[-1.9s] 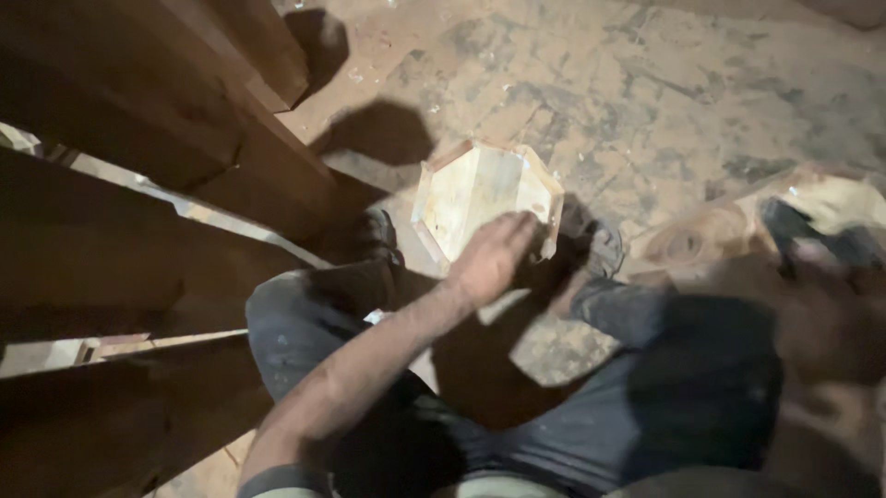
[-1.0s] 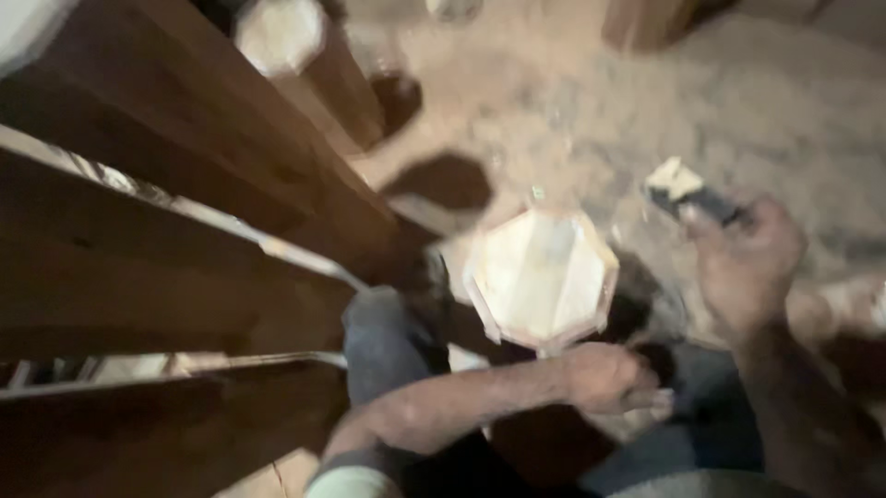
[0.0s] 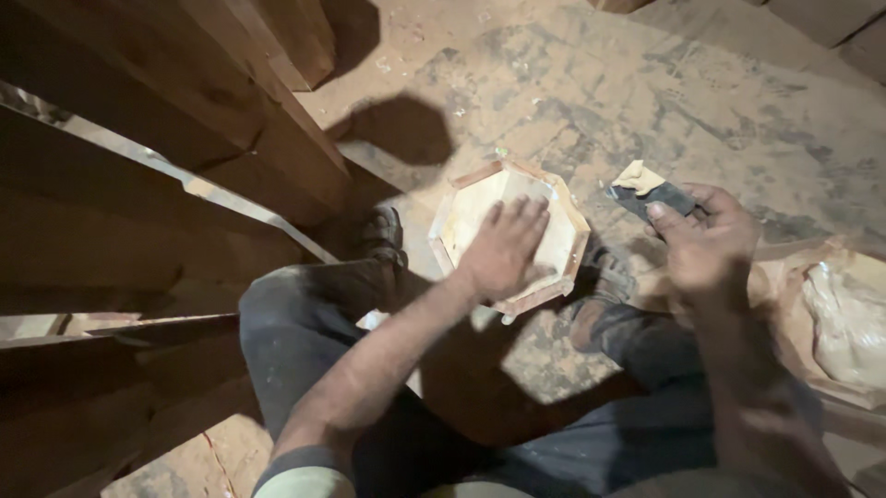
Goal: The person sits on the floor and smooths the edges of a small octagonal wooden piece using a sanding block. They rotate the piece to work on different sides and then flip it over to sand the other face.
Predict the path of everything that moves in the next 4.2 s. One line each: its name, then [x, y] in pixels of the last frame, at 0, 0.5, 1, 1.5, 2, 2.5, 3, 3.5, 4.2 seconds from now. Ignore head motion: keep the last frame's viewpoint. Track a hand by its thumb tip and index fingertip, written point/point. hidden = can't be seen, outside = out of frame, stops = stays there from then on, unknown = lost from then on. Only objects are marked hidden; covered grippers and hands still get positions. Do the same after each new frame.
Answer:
octagonal wooden column: [508, 235] [518, 233] [517, 233] [520, 231] [515, 222] [481, 242] [462, 246] stops
flat metal putty scraper: [653, 196] [632, 236] [602, 258] [593, 259] [638, 259] [616, 266] [572, 295] [537, 318] [567, 291]
left hand: [548, 264]/[542, 206] [499, 218]/[452, 174] [502, 223]/[462, 176] [506, 222]/[467, 175] [550, 294]/[521, 224] [443, 319]/[491, 268] [523, 310]/[534, 290] [525, 304]/[527, 303] [396, 222]/[410, 247]
right hand: [655, 209]/[667, 192] [636, 244]/[642, 233] [598, 258]/[604, 255] [590, 279]/[589, 261] [640, 283]/[637, 267] [622, 270]/[616, 259] [571, 298]/[568, 287] [537, 293]/[536, 285] [574, 291]/[576, 264]

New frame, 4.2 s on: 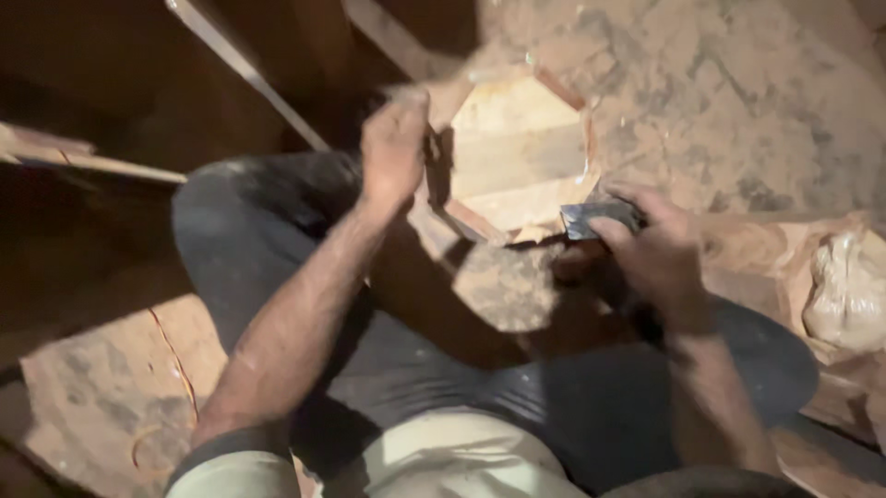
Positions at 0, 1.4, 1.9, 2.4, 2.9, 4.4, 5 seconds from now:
flat metal putty scraper: [595, 219] [570, 226] [539, 249] [542, 246] [533, 247] [548, 244] [584, 229]
left hand: [421, 104]/[429, 138] [443, 124]/[429, 118] [444, 125]/[431, 116] [446, 125]/[431, 116] [450, 126]/[433, 117] [445, 130]/[430, 119] [454, 123]/[410, 87]
right hand: [604, 220]/[613, 192] [583, 236]/[565, 220] [568, 271]/[535, 246] [567, 263]/[534, 240] [555, 269]/[523, 241] [578, 267]/[541, 246] [592, 230]/[588, 222]

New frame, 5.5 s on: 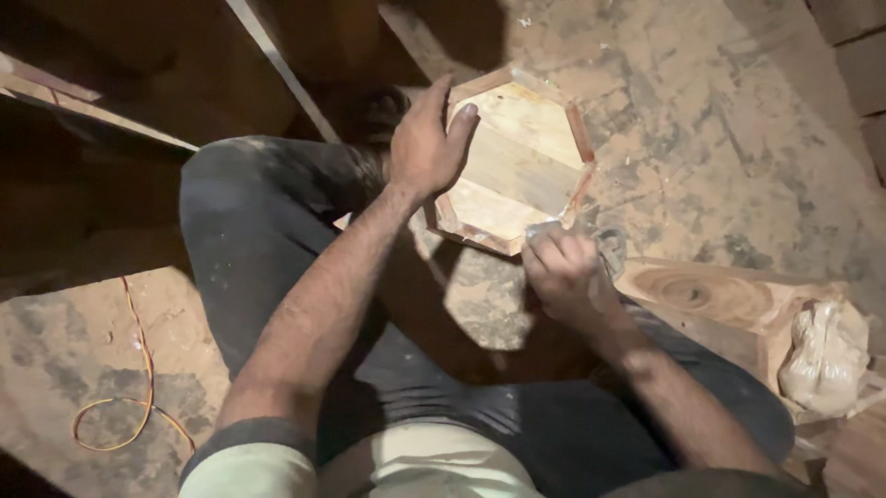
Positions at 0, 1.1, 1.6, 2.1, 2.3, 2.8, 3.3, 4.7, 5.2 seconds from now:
flat metal putty scraper: [543, 232] [530, 257] [559, 238] [554, 251] [548, 245] [551, 254] [538, 259] [499, 232] [643, 182]
left hand: [473, 111]/[446, 73] [471, 115]/[447, 75] [475, 120]/[449, 81] [475, 118]/[451, 79] [478, 118]/[452, 78] [482, 116]/[457, 76] [479, 116]/[454, 79] [478, 109]/[456, 78] [467, 122]/[437, 105]
right hand: [542, 272]/[525, 244] [540, 281]/[525, 256] [554, 274]/[552, 238] [544, 274]/[555, 243] [545, 278]/[544, 237] [542, 278]/[538, 248] [545, 287]/[531, 256] [524, 234]/[501, 225] [639, 180]/[631, 161]

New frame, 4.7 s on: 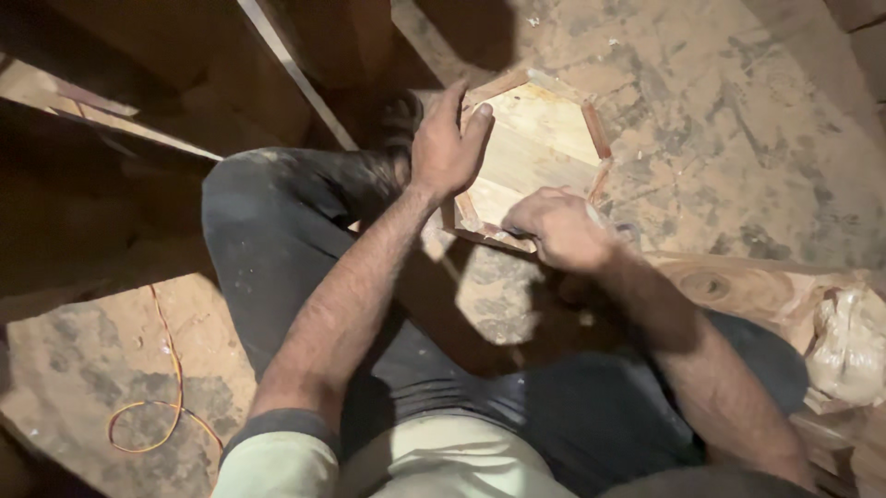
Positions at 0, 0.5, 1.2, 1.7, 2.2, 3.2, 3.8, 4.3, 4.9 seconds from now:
octagonal wooden column: [527, 158] [523, 161] [526, 172] [531, 178] [527, 183] [519, 185] [539, 174] stops
flat metal putty scraper: [509, 231] [652, 177] [628, 262] [558, 252] [558, 247] [635, 224] [635, 229] [607, 204] [611, 217]
left hand: [485, 111]/[462, 81] [474, 124]/[444, 108] [528, 96]/[510, 101] [530, 128]/[502, 67] [526, 135]/[492, 98] [526, 124]/[488, 88] [569, 128]/[546, 97] [550, 121]/[513, 78] [557, 119]/[521, 88]
right hand: [534, 233]/[511, 224] [648, 175]/[640, 157] [636, 260]/[614, 246] [571, 278]/[559, 252] [567, 277]/[554, 248] [639, 229]/[628, 212] [634, 241]/[626, 221] [631, 224]/[607, 199] [605, 245]/[612, 212]

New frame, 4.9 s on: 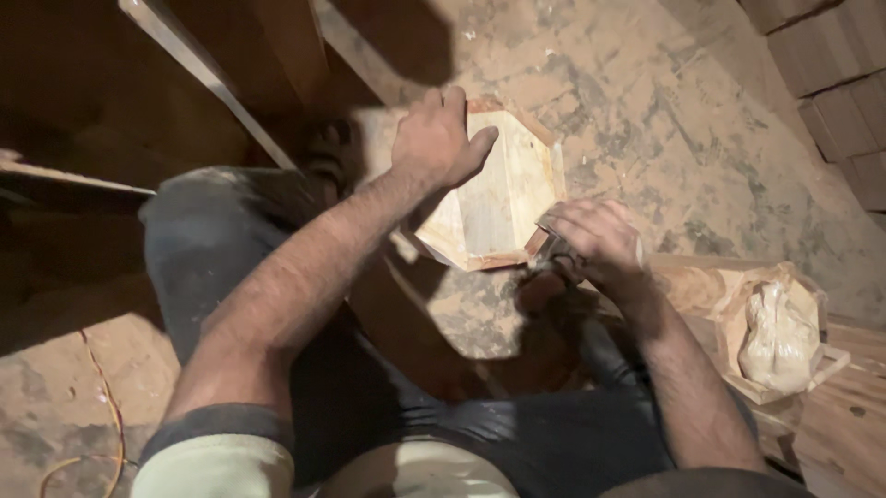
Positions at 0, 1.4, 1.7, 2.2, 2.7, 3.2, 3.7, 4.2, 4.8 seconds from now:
flat metal putty scraper: [550, 228] [541, 253] [549, 262] [548, 262] [587, 202] [552, 229] [596, 207] [551, 255] [569, 227]
left hand: [492, 134]/[455, 105] [498, 133]/[467, 102] [500, 135]/[468, 104] [499, 139]/[465, 106] [503, 137]/[470, 105] [504, 137]/[473, 102] [501, 134]/[467, 107] [486, 111]/[450, 77] [439, 139]/[402, 130]
right hand: [546, 256]/[550, 223] [551, 267]/[538, 246] [555, 267]/[545, 247] [547, 262]/[540, 252] [605, 203]/[579, 188] [557, 233]/[549, 225] [598, 213]/[600, 201] [556, 250]/[548, 236] [565, 219]/[556, 218]

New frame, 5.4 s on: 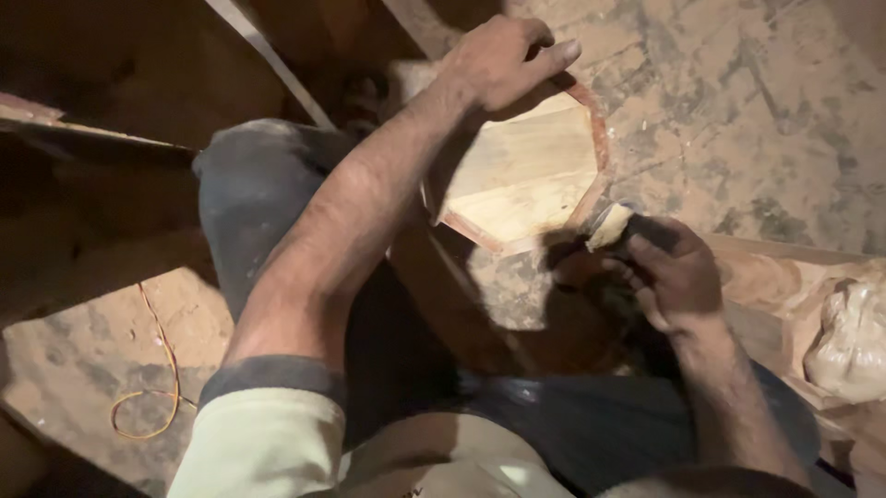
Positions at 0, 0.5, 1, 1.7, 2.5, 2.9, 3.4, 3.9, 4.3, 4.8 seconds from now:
flat metal putty scraper: [626, 228] [592, 236] [618, 223] [575, 225] [594, 192] [598, 229] [626, 168] [586, 221] [654, 188] [584, 210]
left hand: [570, 53]/[539, 50] [492, 31]/[453, 6] [461, 53]/[441, 50] [457, 62]/[450, 79] [458, 65]/[451, 86] [466, 65]/[462, 80] [478, 59]/[468, 75] [484, 54]/[470, 72] [476, 52]/[466, 73] [476, 56]/[464, 77]
right hand: [630, 241]/[620, 231] [611, 248]/[609, 231] [615, 228]/[619, 218] [574, 263]/[567, 233] [590, 238]/[591, 202] [600, 236]/[596, 222] [627, 168]/[622, 154] [595, 221]/[580, 210] [638, 196]/[634, 182] [586, 250]/[586, 225]

